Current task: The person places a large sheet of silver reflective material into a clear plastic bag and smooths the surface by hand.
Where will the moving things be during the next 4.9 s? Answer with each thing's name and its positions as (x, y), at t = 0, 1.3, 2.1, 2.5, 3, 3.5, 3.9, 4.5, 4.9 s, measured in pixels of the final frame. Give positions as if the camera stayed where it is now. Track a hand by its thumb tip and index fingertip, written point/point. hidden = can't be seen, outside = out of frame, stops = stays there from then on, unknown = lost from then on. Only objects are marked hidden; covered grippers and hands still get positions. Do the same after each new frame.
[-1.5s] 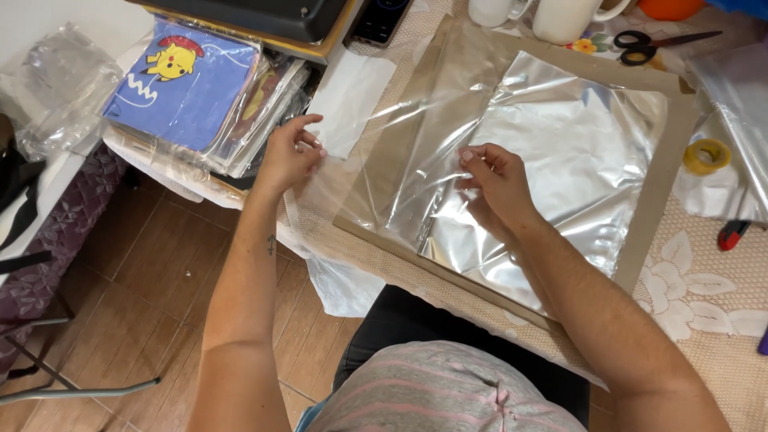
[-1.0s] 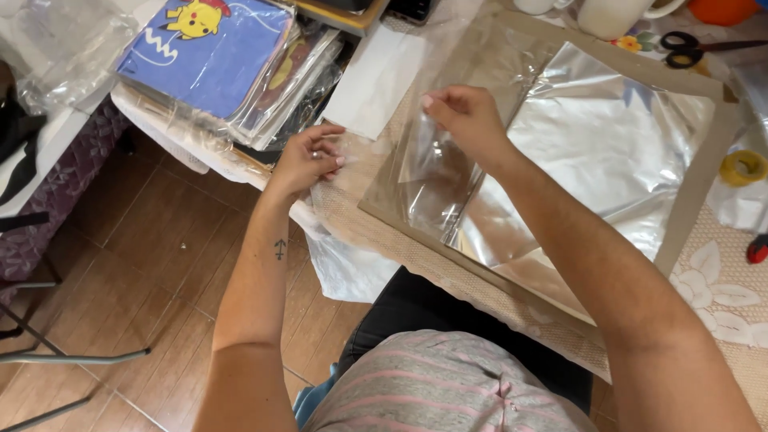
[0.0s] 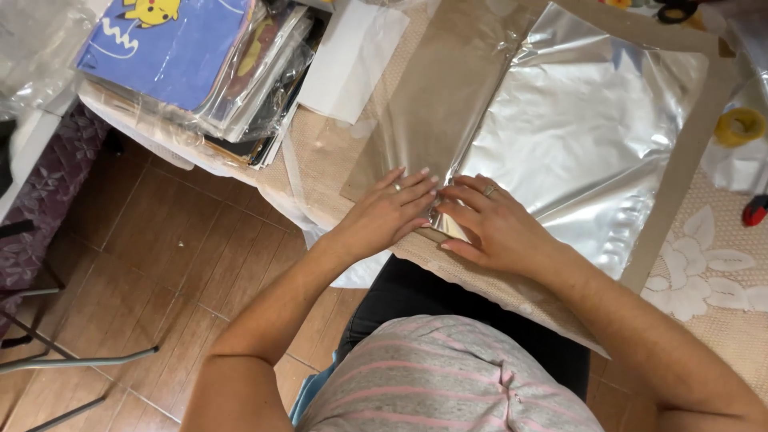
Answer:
clear plastic sheet: (402, 102) (424, 102) stops
clear plastic sheet: (574, 150) (574, 150) (586, 151) (595, 155) (585, 154) stops
left hand: (431, 223)/(440, 195) (557, 290)/(566, 259) (529, 190)/(536, 187) (521, 202)/(558, 201) (557, 244)/(567, 239) (552, 232)/(546, 223) (536, 212)/(541, 192) (558, 231)/(562, 230) (565, 244)/(569, 238)
right hand: (442, 246)/(435, 207) (595, 272)/(597, 257) (602, 284)/(599, 247) (588, 288)/(582, 273) (594, 240)/(590, 243) (593, 247)/(603, 232) (598, 248)/(599, 245) (597, 236)/(610, 226) (600, 235)/(608, 232)

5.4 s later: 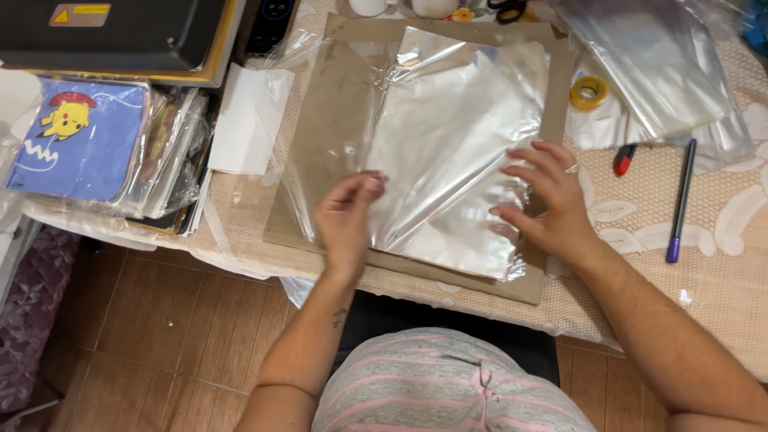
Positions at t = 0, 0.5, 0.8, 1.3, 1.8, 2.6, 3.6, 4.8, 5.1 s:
clear plastic sheet: (438, 144) (304, 142) (304, 147) (313, 138) stops
left hand: (374, 180)/(377, 178) (231, 206)/(240, 211) (234, 210)/(232, 208) (475, 283)/(476, 249) (454, 254)/(468, 240) (455, 238)/(432, 210) (454, 224)/(455, 217) (452, 226)/(452, 217) (446, 216)/(445, 199)
right hand: (488, 207)/(502, 169) (484, 239)/(470, 196) (488, 239)/(471, 199) (481, 267)/(478, 253) (481, 235)/(477, 232) (485, 236)/(490, 198) (478, 236)/(495, 203) (477, 227)/(494, 204) (481, 224)/(498, 200)

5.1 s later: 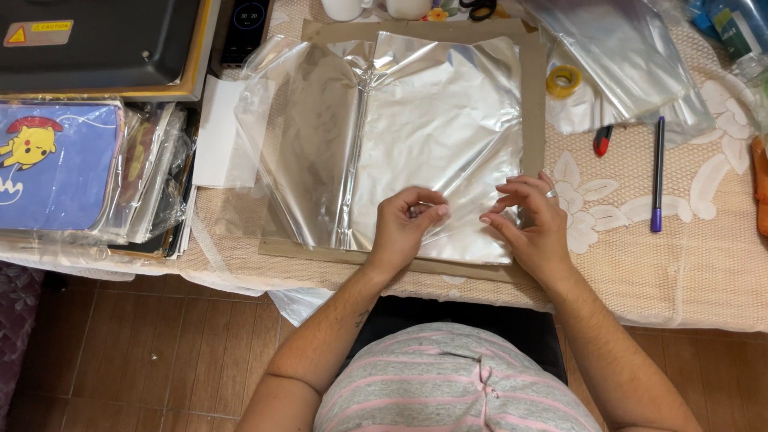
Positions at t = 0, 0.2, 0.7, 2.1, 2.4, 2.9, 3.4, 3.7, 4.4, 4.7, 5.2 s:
clear plastic sheet: (439, 148) (440, 148) (439, 149) (439, 150) (441, 146) (321, 144) (293, 148) stops
left hand: (447, 210)/(444, 194) (444, 215)/(460, 200) (458, 222)/(462, 214) (468, 224)/(467, 217) (463, 221)/(465, 215) (264, 212)/(209, 189) (224, 220)/(179, 197) (453, 261)/(462, 239) (453, 234)/(451, 222) (448, 222)/(433, 213) (459, 233)/(469, 227)
right hand: (482, 215)/(496, 190) (482, 215)/(495, 194) (484, 212)/(501, 192) (483, 216)/(490, 203) (481, 216)/(497, 197) (459, 231)/(469, 197) (465, 240)/(468, 205) (503, 263)/(485, 251) (493, 235)/(504, 200) (502, 246)/(491, 241) (491, 230)/(491, 223)

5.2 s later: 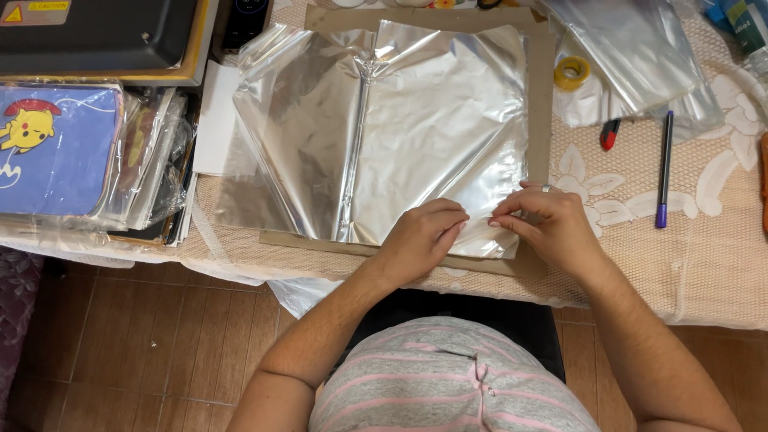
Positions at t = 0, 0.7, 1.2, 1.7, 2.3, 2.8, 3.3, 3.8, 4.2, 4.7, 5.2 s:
clear plastic sheet: (442, 139) (444, 137) (445, 138) (444, 137) (444, 138) (443, 137) (442, 137) (383, 121) (291, 139) stops
left hand: (461, 224)/(471, 219) (454, 227)/(475, 218) (462, 226)/(469, 223) (453, 225)/(471, 213) (460, 229)/(462, 226) (462, 228)/(458, 219) (469, 231)/(475, 225) (318, 182)/(315, 179) (221, 215)/(226, 215) (302, 168)/(304, 161) (391, 54)/(376, 22)
right hand: (493, 222)/(493, 215) (501, 229)/(500, 225) (487, 222)/(495, 216) (500, 232)/(497, 228) (491, 232)/(503, 208) (496, 227)/(499, 221) (488, 220)/(494, 216) (481, 220)/(483, 174) (488, 215)/(488, 179) (484, 158)/(489, 123) (479, 166)/(482, 126)

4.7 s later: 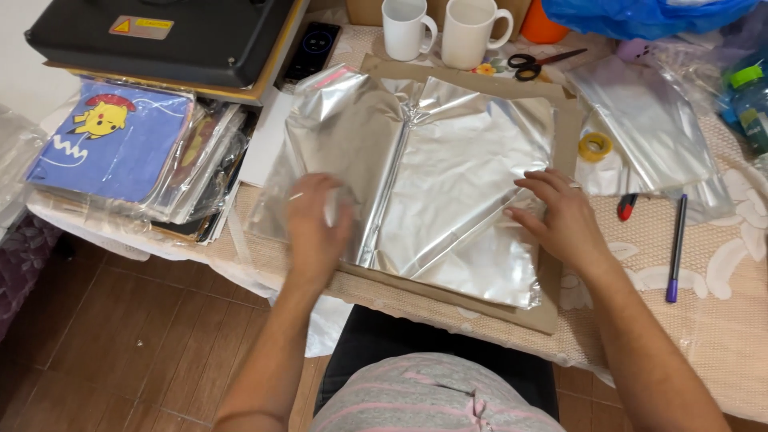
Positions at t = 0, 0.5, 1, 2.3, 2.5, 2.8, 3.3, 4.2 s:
left hand: (344, 195)/(346, 189) (433, 109)/(423, 81) (369, 101)/(351, 78) (443, 141)/(440, 100) (525, 281)/(531, 223) (481, 265)/(471, 216) (442, 263)/(429, 227) (486, 301)/(480, 279)
right hand: (508, 212)/(516, 182) (501, 219)/(508, 184) (499, 218)/(508, 184) (497, 220)/(508, 187) (504, 215)/(507, 183) (500, 212)/(506, 184) (499, 214)/(504, 184) (515, 317)/(494, 288)

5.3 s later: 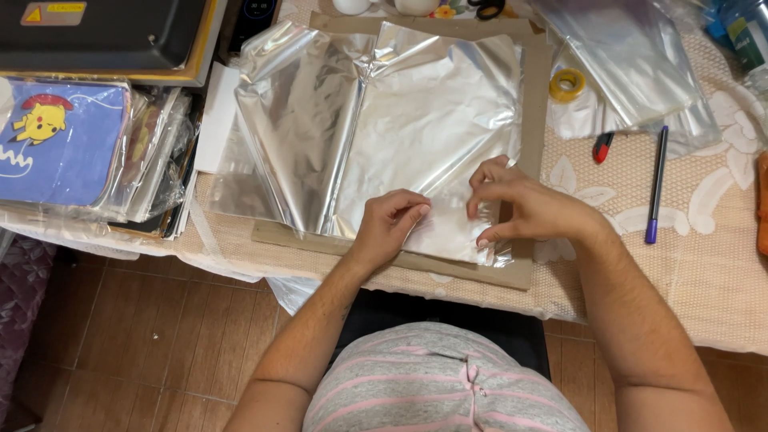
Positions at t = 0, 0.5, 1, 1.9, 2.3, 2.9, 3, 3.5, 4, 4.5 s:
left hand: (428, 210)/(432, 205) (438, 230)/(447, 222) (431, 215)/(434, 192) (437, 227)/(441, 220) (437, 225)/(437, 218) (435, 226)/(448, 215) (438, 231)/(443, 214) (425, 214)/(429, 169) (439, 234)/(443, 228) (370, 179)/(375, 176)
right hand: (477, 246)/(470, 219) (467, 207)/(467, 202) (484, 238)/(475, 221) (460, 213)/(461, 207) (470, 230)/(469, 211) (465, 210)/(465, 206) (464, 207)/(464, 205) (481, 261)/(461, 235) (463, 222)/(464, 218) (468, 232)/(458, 192)

